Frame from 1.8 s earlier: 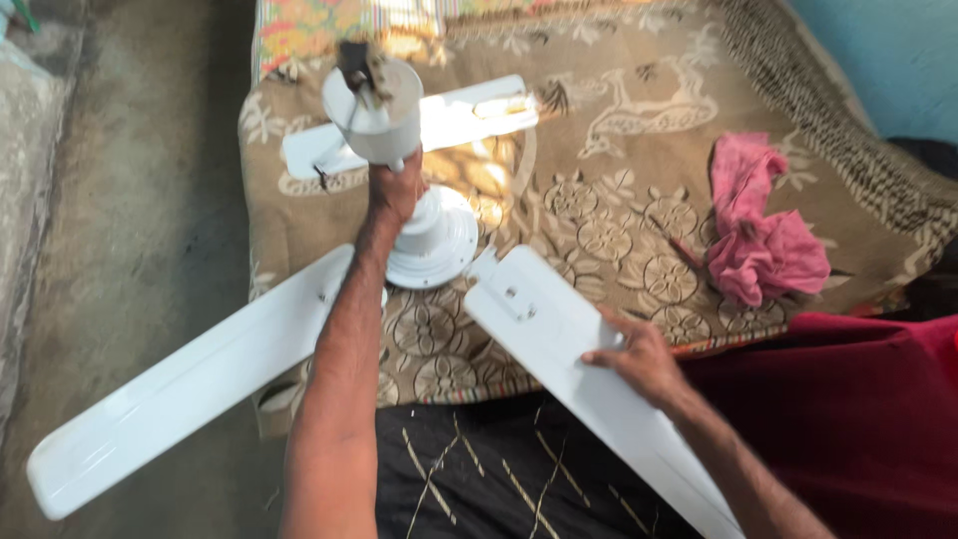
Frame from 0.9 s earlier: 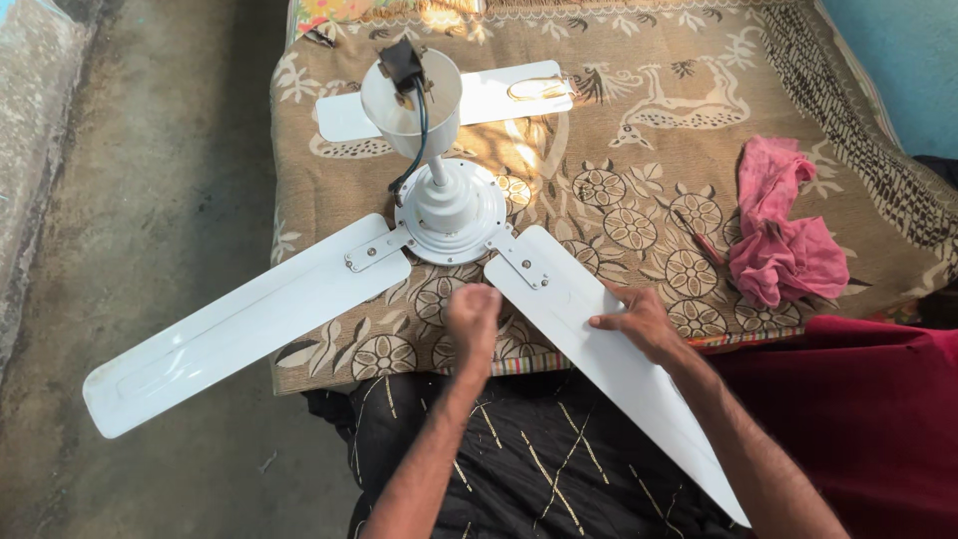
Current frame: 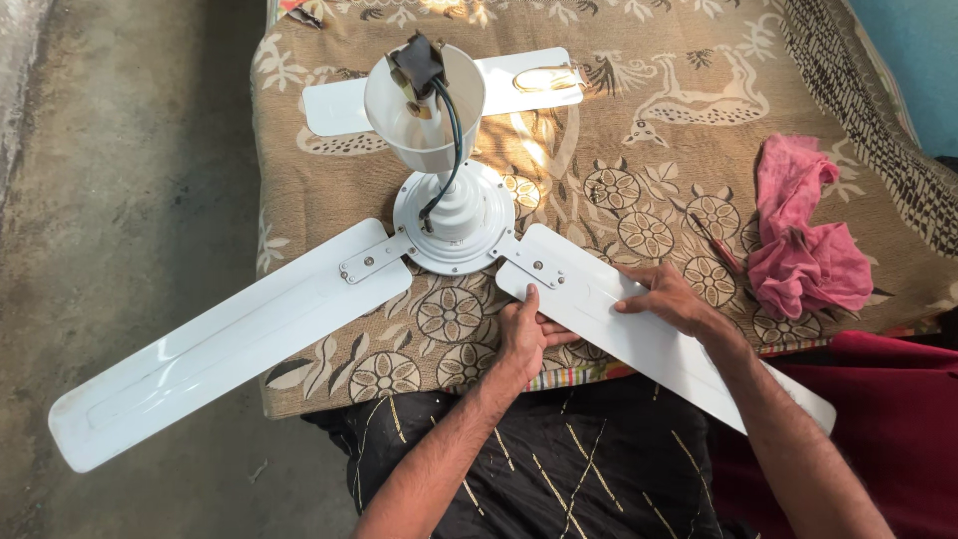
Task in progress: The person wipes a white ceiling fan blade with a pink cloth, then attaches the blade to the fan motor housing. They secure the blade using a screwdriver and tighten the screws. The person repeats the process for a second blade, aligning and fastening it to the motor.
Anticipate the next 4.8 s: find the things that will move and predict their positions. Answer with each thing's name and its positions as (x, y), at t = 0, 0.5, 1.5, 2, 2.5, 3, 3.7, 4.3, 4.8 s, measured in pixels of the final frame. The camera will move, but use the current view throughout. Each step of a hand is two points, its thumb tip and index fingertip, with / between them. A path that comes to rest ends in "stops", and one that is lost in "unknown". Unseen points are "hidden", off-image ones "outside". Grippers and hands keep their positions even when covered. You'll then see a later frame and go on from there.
white fan blade: (651, 335) (659, 326) (646, 314) stops
right hand: (621, 311)/(618, 273) (625, 307)/(624, 262) (614, 193)/(607, 187) (605, 201)/(595, 189) (534, 224)/(529, 220) (522, 230)/(517, 224) (519, 228)/(515, 227) (517, 231)/(522, 228) (528, 229)/(523, 226)

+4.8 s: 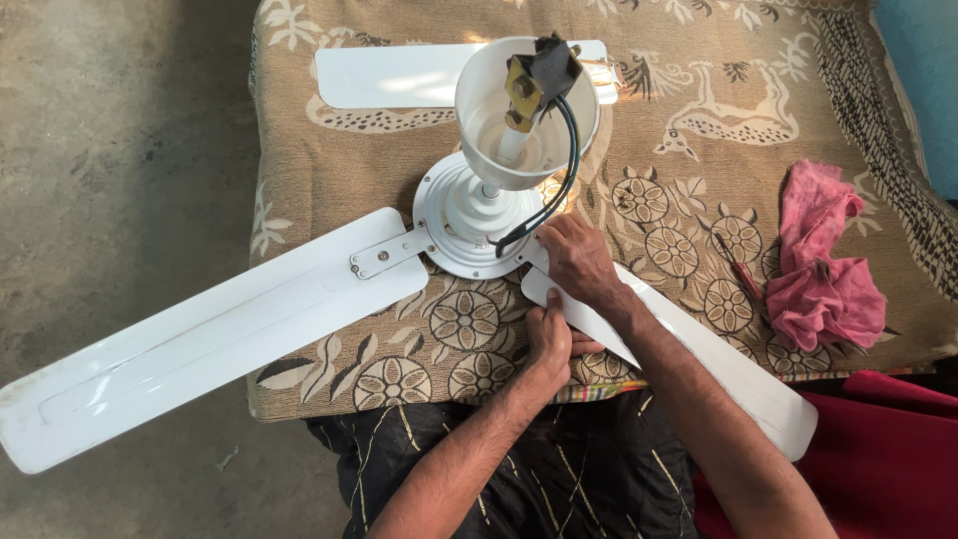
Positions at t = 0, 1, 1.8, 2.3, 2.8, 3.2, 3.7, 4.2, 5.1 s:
white fan blade: (666, 349) (667, 350) (666, 349) (667, 349) (666, 349) (667, 350) (667, 350) (666, 348) (657, 331)
right hand: (549, 243)/(544, 239) (546, 243)/(542, 240) (547, 246)/(545, 241) (541, 246)/(547, 245) (540, 249)/(542, 238) (547, 248)/(541, 235) (536, 248)/(550, 245) (541, 247)/(544, 238) (623, 207)/(628, 203)

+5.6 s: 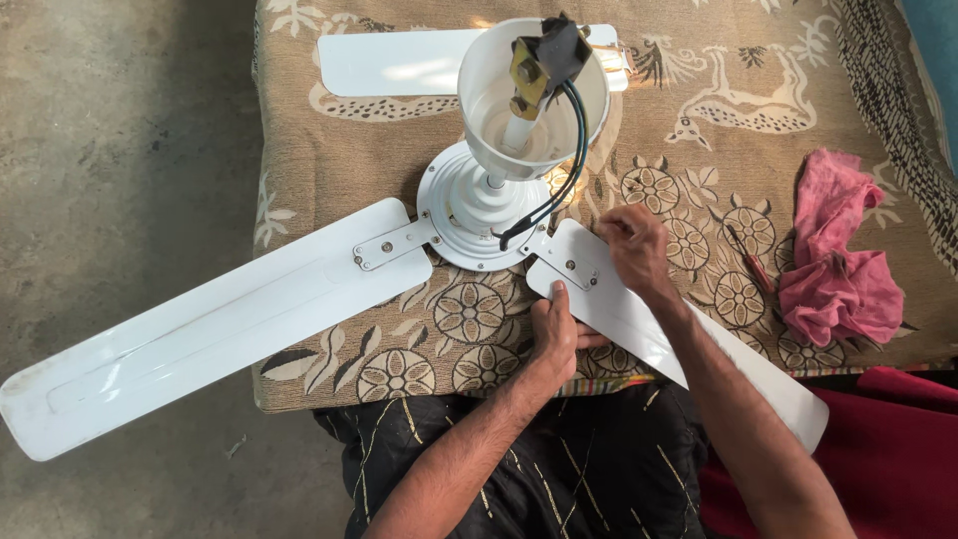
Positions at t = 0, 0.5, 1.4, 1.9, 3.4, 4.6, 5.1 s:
small metal screw: (599, 225) (538, 248) hidden hidden hidden hidden hidden
right hand: (605, 224)/(603, 226) (542, 255)/(541, 246) (532, 251)/(530, 249) (520, 252)/(531, 248) (531, 255)/(533, 250) stops

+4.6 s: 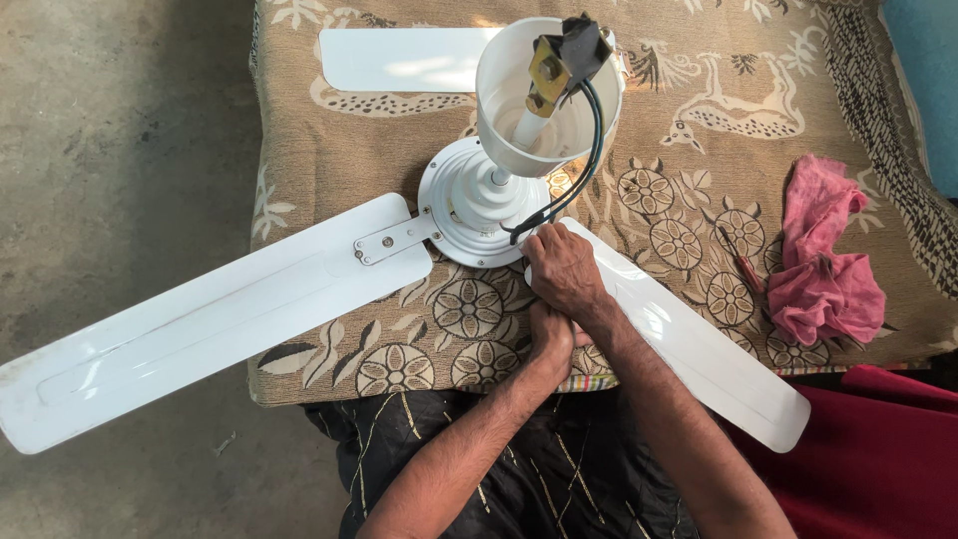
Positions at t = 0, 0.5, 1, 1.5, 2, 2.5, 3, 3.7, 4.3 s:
white fan blade: (665, 332) (663, 330) (664, 331) (661, 332) (661, 333) (657, 335) (663, 347) (662, 352) (655, 347)
left hand: (562, 287)/(580, 297) (557, 298)/(571, 299) (561, 290)/(577, 297) (558, 286)/(577, 294) (558, 288)/(576, 295) (555, 289)/(572, 297) (530, 302)/(524, 297) (517, 253)/(504, 255) (504, 256)/(504, 252)
right hand: (534, 256)/(534, 247) (531, 259)/(538, 248) (535, 261)/(543, 257) (514, 259)/(539, 251) (534, 255)/(535, 247) (526, 252)/(529, 244) (515, 256)/(529, 251) (582, 349)/(617, 311) (560, 337)/(606, 291)

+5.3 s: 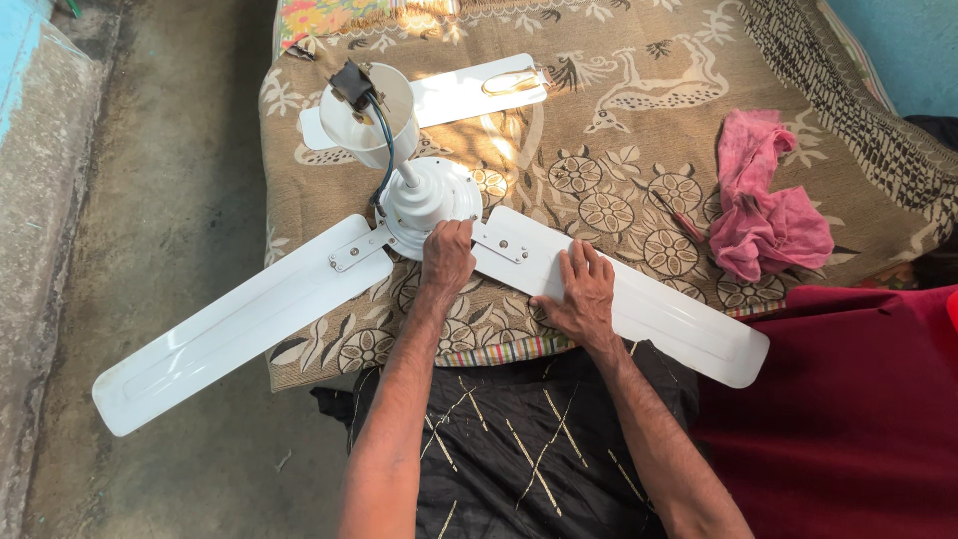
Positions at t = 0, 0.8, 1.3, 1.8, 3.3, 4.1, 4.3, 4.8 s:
left hand: (459, 241)/(466, 236) (457, 244)/(468, 226) (461, 239)/(466, 235) (473, 216)/(470, 228) (474, 213)/(470, 224) (475, 210)/(472, 220) (471, 216)/(470, 224) (422, 233)/(420, 231)
right hand: (529, 302)/(567, 253) (529, 301)/(567, 253) (528, 300)/(565, 254) (529, 306)/(563, 253) (601, 326)/(593, 274) stops

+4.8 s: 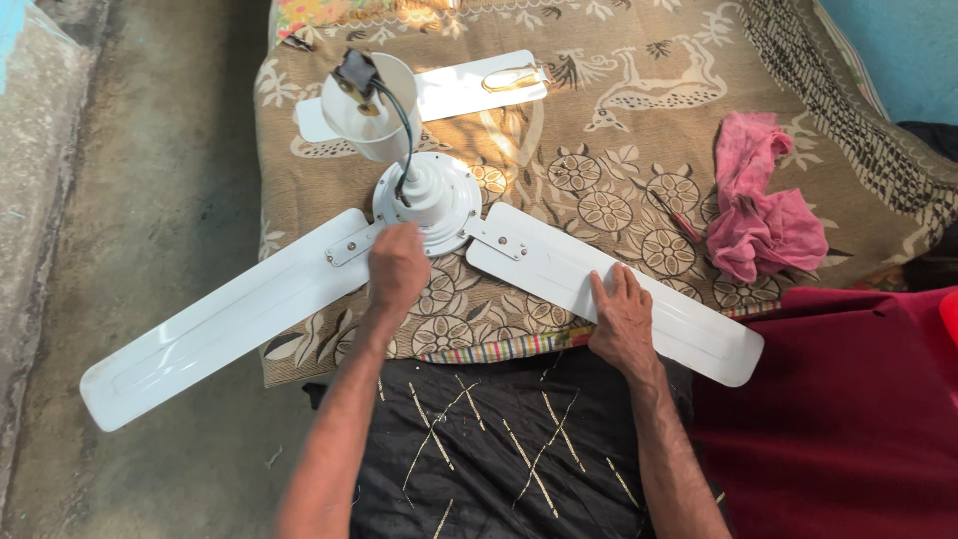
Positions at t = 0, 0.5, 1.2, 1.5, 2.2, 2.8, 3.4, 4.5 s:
red-handled screwdriver: (678, 219) (671, 214) (639, 213) (535, 210) (499, 203) (501, 204) stops
left hand: (418, 229)/(416, 227) (391, 57)/(315, 5) (401, 18)/(387, 26) (395, 1)/(396, 22) (437, 34)/(419, 40) (442, 42)/(427, 55) stops
right hand: (597, 332)/(593, 274) (672, 249)/(690, 222) (647, 216)/(642, 216) (547, 206)/(547, 205) (500, 200)/(508, 197) (504, 206)/(510, 198) (512, 210)/(515, 200) (496, 205)/(524, 212)

